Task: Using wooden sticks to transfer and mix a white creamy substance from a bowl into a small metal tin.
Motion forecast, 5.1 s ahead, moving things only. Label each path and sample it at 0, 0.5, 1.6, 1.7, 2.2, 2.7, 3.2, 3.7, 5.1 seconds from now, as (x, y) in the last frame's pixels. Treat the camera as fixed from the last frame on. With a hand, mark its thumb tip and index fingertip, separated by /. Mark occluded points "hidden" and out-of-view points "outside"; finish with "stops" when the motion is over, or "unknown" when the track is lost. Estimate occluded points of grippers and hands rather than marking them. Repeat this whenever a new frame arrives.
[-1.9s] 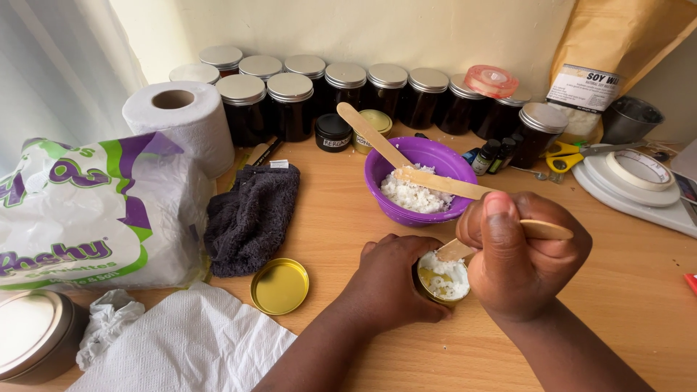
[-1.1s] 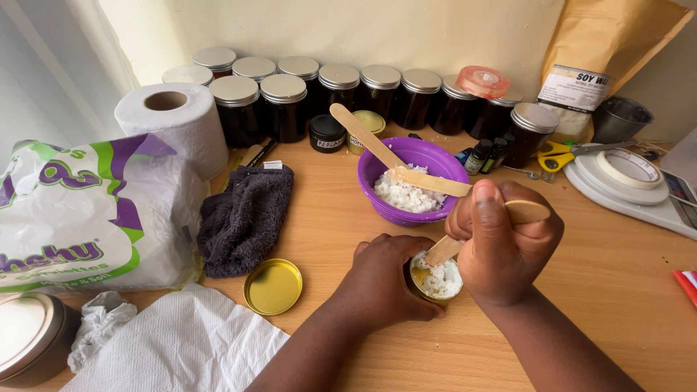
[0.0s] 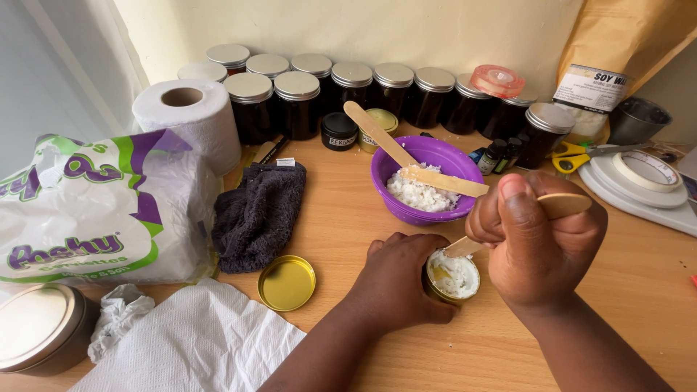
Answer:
flat wooden stick: (516, 221) (506, 242) (503, 224) (515, 219) (518, 235) (503, 241) (507, 225) (501, 250) (500, 248)
left hand: (452, 314)/(451, 251) (450, 320)/(448, 276) (466, 339)/(454, 237) (458, 332)/(451, 237) (451, 323)/(452, 258) (450, 323)/(453, 268) stops
right hand: (512, 178)/(522, 232) (492, 207)/(504, 253) (506, 175)/(516, 222) (518, 169)/(529, 219) (515, 194)/(512, 252) (498, 203)/(501, 254) (499, 186)/(521, 235) (486, 229)/(510, 250) (488, 218)/(498, 254)

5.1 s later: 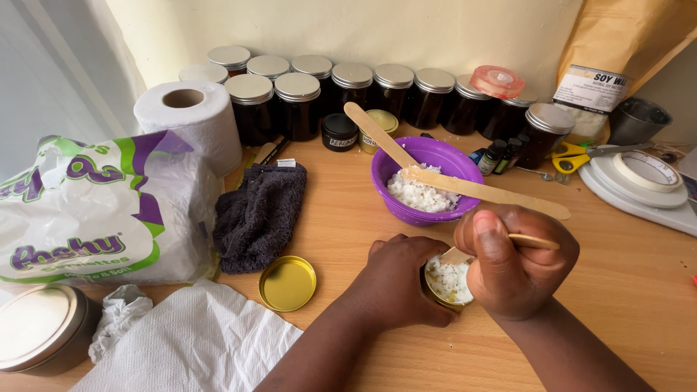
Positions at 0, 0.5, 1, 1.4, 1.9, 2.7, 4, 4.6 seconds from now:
flat wooden stick: (499, 246) (504, 214) (533, 222) (559, 226) (510, 280) (522, 231) (529, 229) (542, 238)
left hand: (453, 321)/(450, 263) (452, 321)/(452, 257) (457, 327)/(453, 260) (460, 329)/(448, 250) (452, 327)/(452, 265) (450, 325)/(451, 262) (456, 328)/(450, 264) (461, 330)/(453, 247)
right hand: (487, 216)/(497, 252) (507, 168)/(517, 211) (567, 165)/(558, 211) (604, 174)/(595, 224) (495, 256)/(495, 287) (536, 186)/(529, 239) (550, 174)/(547, 225) (556, 192)/(549, 242)

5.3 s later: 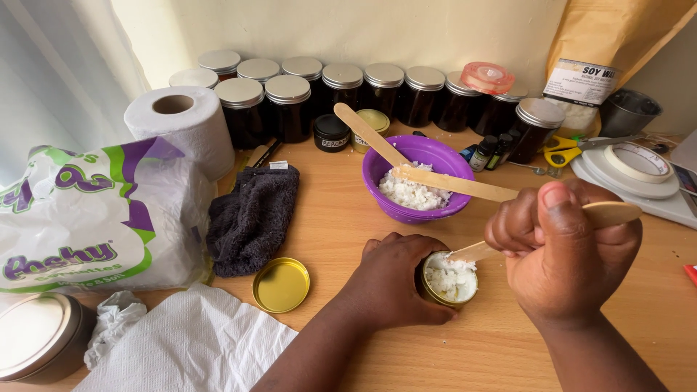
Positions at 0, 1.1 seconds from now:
flat wooden stick: (542, 232) (508, 229)
right hand: (550, 189)/(555, 234) (513, 183)/(519, 232)

